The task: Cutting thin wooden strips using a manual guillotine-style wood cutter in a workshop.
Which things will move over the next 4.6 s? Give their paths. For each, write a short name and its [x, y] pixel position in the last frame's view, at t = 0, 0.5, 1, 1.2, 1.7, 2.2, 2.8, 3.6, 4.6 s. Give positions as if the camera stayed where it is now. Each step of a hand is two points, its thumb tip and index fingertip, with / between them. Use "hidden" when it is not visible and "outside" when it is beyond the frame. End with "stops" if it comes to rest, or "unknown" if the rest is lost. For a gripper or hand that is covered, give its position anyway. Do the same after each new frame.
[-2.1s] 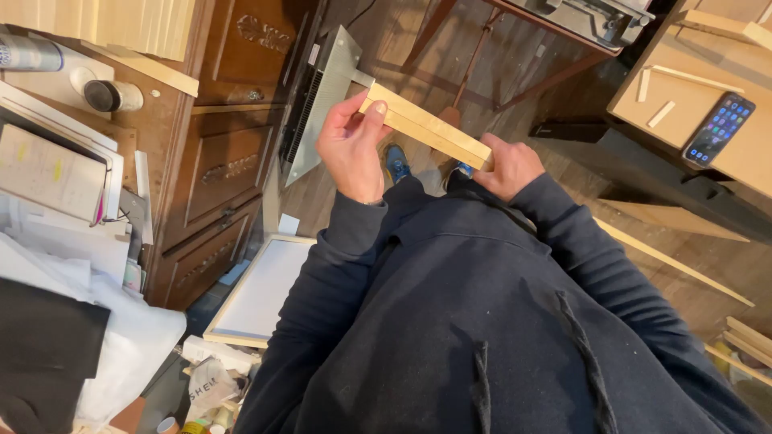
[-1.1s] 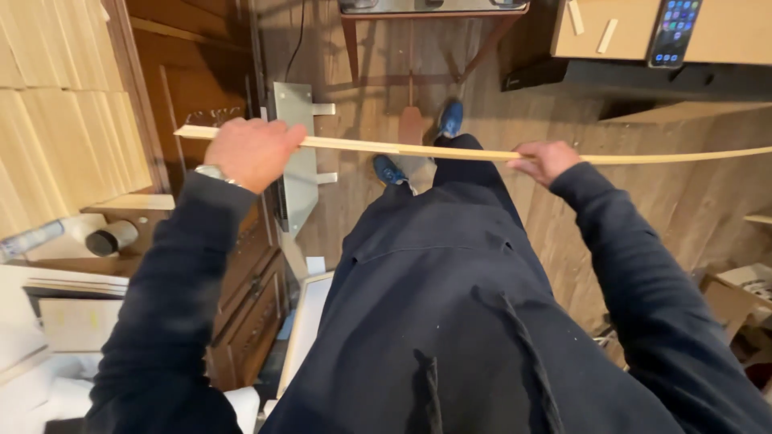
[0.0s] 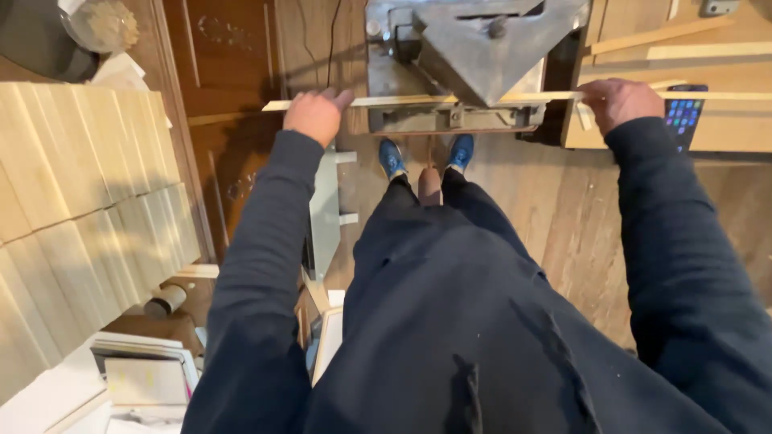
long thin wooden strip: [519, 98] [538, 100] [449, 110] [443, 111] [430, 118] [435, 116] [445, 115] [469, 104] [547, 95]
small wooden offcut: [584, 116] [584, 116] [584, 116] [584, 116] [584, 116] [584, 116] [584, 116] [584, 116] [602, 114]
left hand: [333, 105]/[345, 94] [340, 104]/[356, 96] [273, 113]/[257, 101] [261, 122]/[252, 106] [272, 104]/[269, 93] [279, 105]/[276, 95] [283, 105]/[280, 95] [326, 92]/[329, 90] [382, 63]/[393, 58]
right hand: [587, 97]/[584, 87] [420, 157]/[412, 117] [394, 129]/[386, 101] [385, 127]/[378, 99] [372, 131]/[367, 101] [372, 129]/[369, 98] [377, 131]/[378, 98] [397, 133]/[402, 84] [603, 126]/[613, 126]

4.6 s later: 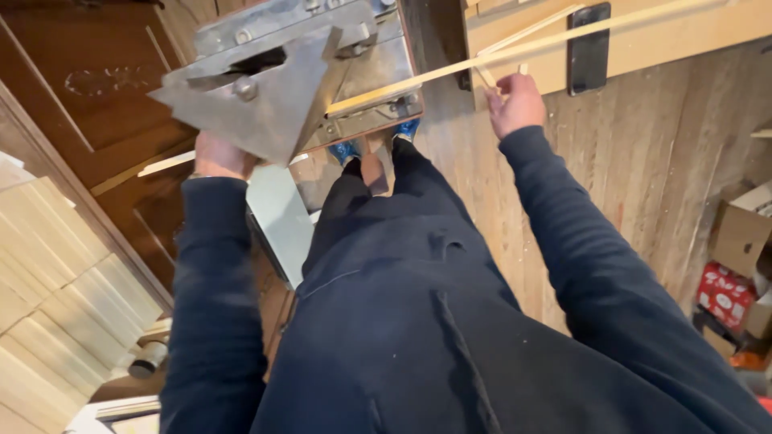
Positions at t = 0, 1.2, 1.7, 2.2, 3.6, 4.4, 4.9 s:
long thin wooden strip: [416, 81] [391, 101] [398, 98] [397, 95] [411, 97] [407, 98] [387, 101]
small wooden offcut: [487, 80] [264, 134] [271, 129] [278, 129] [285, 133] [283, 134] hidden
left hand: [227, 104]/[241, 94] [248, 140]/[244, 129] [252, 132]/[250, 125] [253, 132]/[256, 127] [266, 143]/[267, 131] [264, 145]/[267, 131] [259, 140]/[266, 131]
right hand: [490, 93]/[501, 89] [271, 164]/[272, 126] [274, 194]/[266, 175] [296, 193]/[273, 164] [295, 206]/[279, 183] [282, 210]/[274, 201] [261, 190]/[244, 147]

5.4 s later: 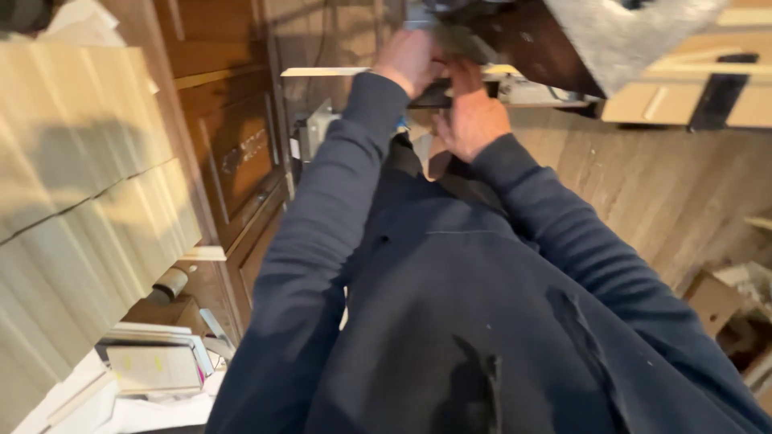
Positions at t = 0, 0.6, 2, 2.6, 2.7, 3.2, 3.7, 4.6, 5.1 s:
long thin wooden strip: [513, 70] [488, 85] [498, 83] [506, 74] [503, 72] [523, 54] [644, 47] [619, 66] [629, 68]
small wooden offcut: [653, 102] [653, 102] [653, 102] [653, 102] [653, 102] [653, 102] [653, 102] [672, 90] [657, 88]
left hand: [442, 66]/[441, 60] [282, 81]/[275, 57] [300, 63]/[294, 48] [298, 62]/[294, 48] [293, 64]/[288, 49] [422, 37]/[429, 26] [446, 55]/[453, 41] [446, 63]/[445, 55] [443, 68]/[443, 59]
right hand: [435, 117]/[453, 58] [436, 128]/[454, 66] [435, 95]/[438, 73] [437, 110]/[446, 61] [435, 112]/[448, 59] [444, 105]/[462, 45] [457, 101]/[465, 46] [654, 102]/[674, 104] [660, 98]/[658, 89]

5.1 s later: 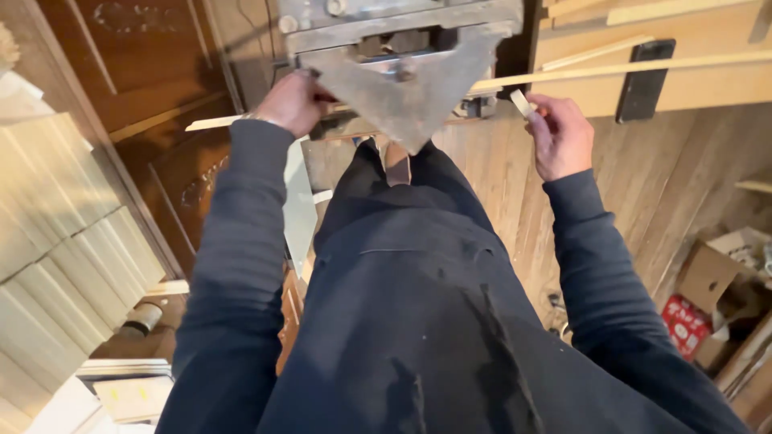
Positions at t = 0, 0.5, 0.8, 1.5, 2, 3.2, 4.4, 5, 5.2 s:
right hand: [532, 111]/[530, 102] [434, 83]/[432, 78] [432, 87]/[428, 69] [449, 99]/[437, 78] [453, 98]/[444, 83] [452, 92]/[449, 78] [430, 111]/[425, 89] [429, 101]/[421, 88] [428, 102]/[420, 89]

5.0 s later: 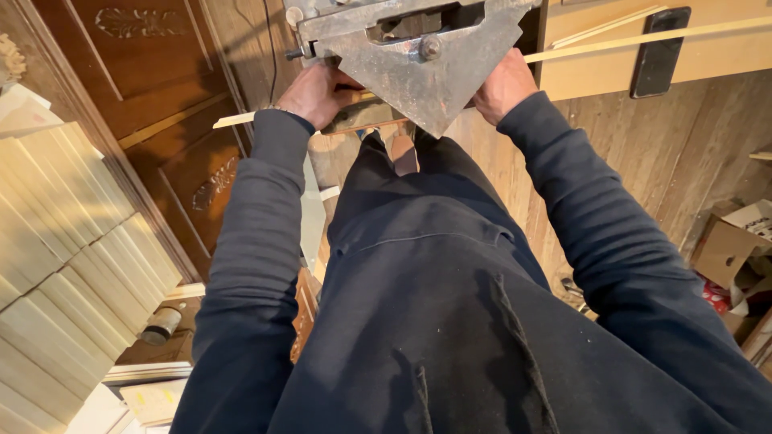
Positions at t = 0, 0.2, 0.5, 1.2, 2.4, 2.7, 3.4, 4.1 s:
right hand: [466, 81]/[458, 68] [465, 81]/[457, 68] [448, 98]/[448, 77] [445, 92]/[447, 69] [399, 108]/[412, 121] [407, 113]/[416, 119] [460, 87]/[458, 64] [460, 85]/[458, 62]

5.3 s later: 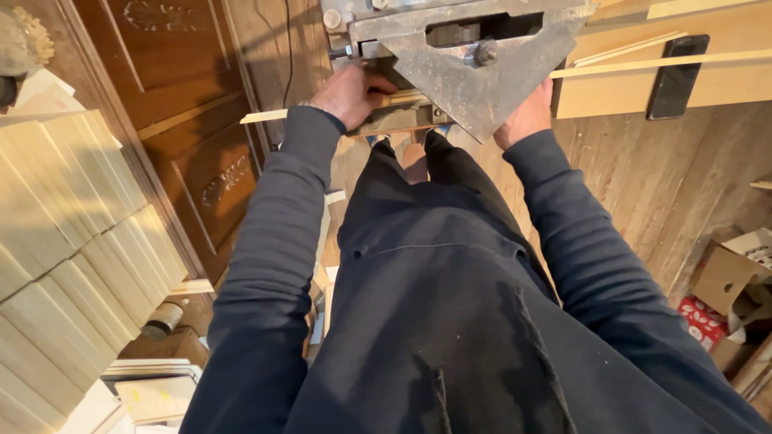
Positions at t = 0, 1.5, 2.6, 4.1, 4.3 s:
right hand: [483, 93]/[484, 72] [493, 87]/[497, 62] [496, 90]/[495, 71] [480, 97]/[480, 80] [483, 101]/[483, 79]

